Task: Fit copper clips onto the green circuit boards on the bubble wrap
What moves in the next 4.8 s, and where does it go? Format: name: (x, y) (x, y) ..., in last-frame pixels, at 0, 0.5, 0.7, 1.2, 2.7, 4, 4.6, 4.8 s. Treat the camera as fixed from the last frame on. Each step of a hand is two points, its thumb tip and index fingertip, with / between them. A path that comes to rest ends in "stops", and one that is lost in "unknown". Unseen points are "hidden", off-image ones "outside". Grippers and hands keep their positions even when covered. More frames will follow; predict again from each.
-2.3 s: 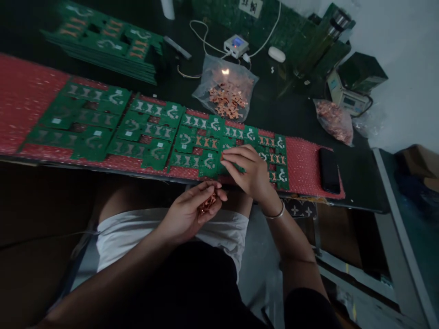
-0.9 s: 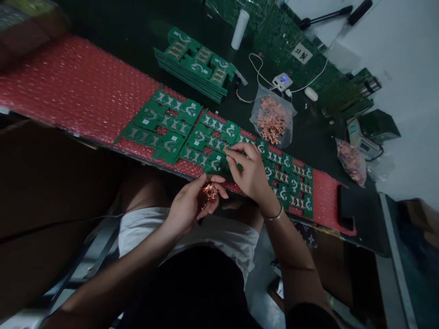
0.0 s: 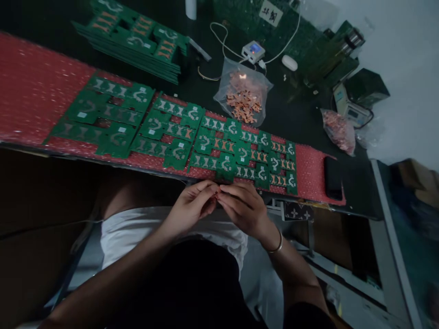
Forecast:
handful of copper clips: (209, 198) (230, 203) (232, 203) (233, 200) (226, 198) (223, 199) (218, 195) (217, 198)
copper clip: (218, 190) (260, 177) (256, 173) (255, 172) hidden hidden hidden hidden
copper clip: hidden hidden (243, 192) (243, 189) (248, 173) (240, 172) stops
left hand: (220, 185)/(218, 196) (239, 188)/(237, 204) (243, 189)/(245, 201) (244, 188)/(247, 197) (236, 181)/(241, 190) (233, 184)/(237, 190) (225, 178)/(232, 181) (225, 179)/(231, 182)
right hand: (224, 203)/(216, 198) (260, 184)/(255, 180) (258, 179)/(252, 176) (257, 180)/(250, 176) (249, 181)/(244, 176) (243, 177)/(238, 173) (237, 189)/(232, 182) (229, 199)/(223, 191)

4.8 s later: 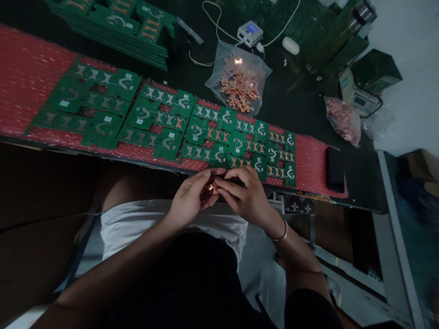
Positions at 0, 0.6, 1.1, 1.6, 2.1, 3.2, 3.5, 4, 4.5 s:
handful of copper clips: (208, 190) hidden hidden (175, 186) (175, 182) (169, 183) (167, 184) (162, 182) (164, 187)
copper clip: (212, 186) (220, 190) (200, 180) (202, 155) (201, 154) (201, 154) hidden hidden hidden
copper clip: hidden hidden hidden hidden hidden (185, 171) (190, 156) (192, 154) (188, 154)
left hand: (215, 170)/(223, 174) (222, 192)/(217, 204) (204, 180)/(201, 198) (180, 167)/(194, 172) (173, 161)/(192, 165) (188, 169)/(193, 178) (172, 167)/(186, 168) (161, 163)/(181, 164) (160, 159)/(183, 168)
right hand: (221, 191)/(214, 183) (226, 189)/(220, 190) (205, 189)/(198, 184) (206, 161)/(197, 158) (192, 180)/(187, 172) (193, 181)/(184, 177) (197, 159)/(189, 159) (199, 163)/(190, 160) (173, 184)/(172, 183)

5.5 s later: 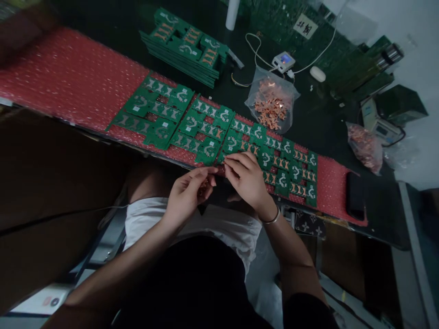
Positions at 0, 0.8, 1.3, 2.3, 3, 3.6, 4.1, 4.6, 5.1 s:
handful of copper clips: (204, 187) (198, 184) (201, 187) (184, 188) hidden hidden hidden hidden (139, 174)
copper clip: hidden hidden (206, 182) (192, 174) (188, 148) (187, 145) stops
copper clip: hidden hidden hidden hidden (173, 165) (168, 161) (169, 166) (164, 166) (176, 143)
left hand: (211, 171)/(218, 171) (195, 162)/(212, 166) (204, 168)/(213, 176) (197, 177)/(197, 186) (180, 167)/(185, 169) (174, 163)/(181, 166) (175, 165)/(181, 178) (174, 168)/(179, 179) (145, 164)/(153, 158)
right hand: (228, 166)/(220, 165) (209, 180)/(204, 176) (211, 174)/(210, 176) (198, 183)/(195, 179) (192, 152)/(187, 152) (190, 155)/(187, 152) (183, 179)/(172, 175) (177, 176)/(165, 171) (183, 149)/(178, 147)

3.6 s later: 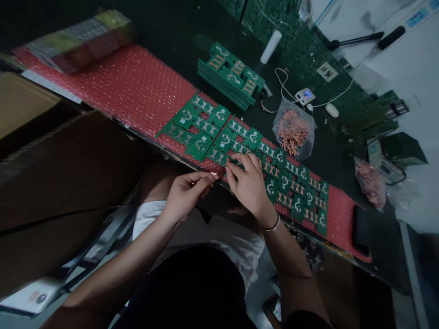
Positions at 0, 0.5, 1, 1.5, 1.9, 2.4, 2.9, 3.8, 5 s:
handful of copper clips: hidden hidden hidden (187, 182) (187, 179) (195, 184) (200, 184) (203, 188) hidden
copper clip: (214, 175) (218, 180) (215, 180) (220, 158) stops
copper clip: hidden hidden hidden hidden hidden hidden hidden (205, 182) (221, 178)
left hand: (216, 176)/(217, 178) (219, 179)/(218, 190) (218, 182)/(217, 191) (194, 174)/(199, 169) (191, 167)/(200, 166) (192, 164)/(205, 165) (203, 170)/(211, 171) (207, 175)/(213, 177) (216, 180)/(215, 190)
right hand: (227, 170)/(223, 166) (222, 192)/(213, 187) (218, 188)/(210, 183) (221, 163)/(216, 160) (220, 163)/(216, 161) (200, 181)/(198, 179) (210, 191)/(202, 187) (212, 186)/(206, 186) (226, 183)/(224, 181)

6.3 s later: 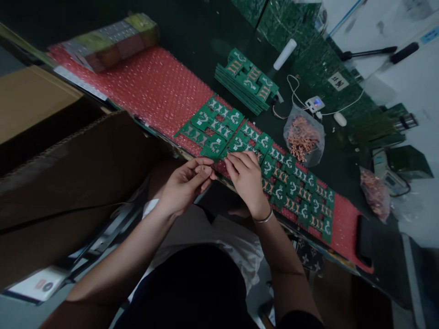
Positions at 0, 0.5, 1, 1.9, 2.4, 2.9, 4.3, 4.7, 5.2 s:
copper clip: hidden (200, 169) (206, 170) (195, 142) (195, 141) hidden hidden hidden hidden
copper clip: hidden hidden hidden (175, 165) (170, 162) (195, 141) stops
left hand: (214, 169)/(214, 163) (212, 168)/(215, 165) (212, 170)/(212, 165) (173, 156)/(181, 164) (167, 155)/(180, 155) (167, 156)/(176, 154) (170, 156)/(177, 156) (171, 157)/(179, 156) (187, 158)/(195, 140)
right hand: (227, 163)/(222, 159) (226, 163)/(221, 160) (213, 174)/(207, 172) (198, 143)/(194, 142) (197, 144)/(192, 143) (197, 145)/(192, 144) (196, 145)/(193, 144) (196, 144)/(193, 144) (199, 142)/(197, 138)

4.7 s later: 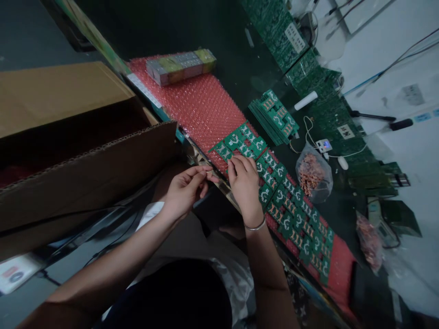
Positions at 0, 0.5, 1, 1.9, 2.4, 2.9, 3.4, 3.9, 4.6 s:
left hand: (211, 170)/(213, 170) (222, 174)/(227, 158) (221, 175)/(226, 158) (218, 176)/(226, 157) (218, 177)/(225, 157) (219, 177)/(226, 158) (224, 172)/(224, 166) (218, 174)/(219, 180) (210, 164)/(218, 173)
right hand: (231, 163)/(226, 161) (232, 161)/(230, 156) (232, 160)/(231, 150) (239, 161)/(243, 155) (235, 162)/(237, 154) (232, 163)/(230, 156) (226, 178)/(222, 174) (221, 183)/(217, 177) (221, 168)/(216, 165)

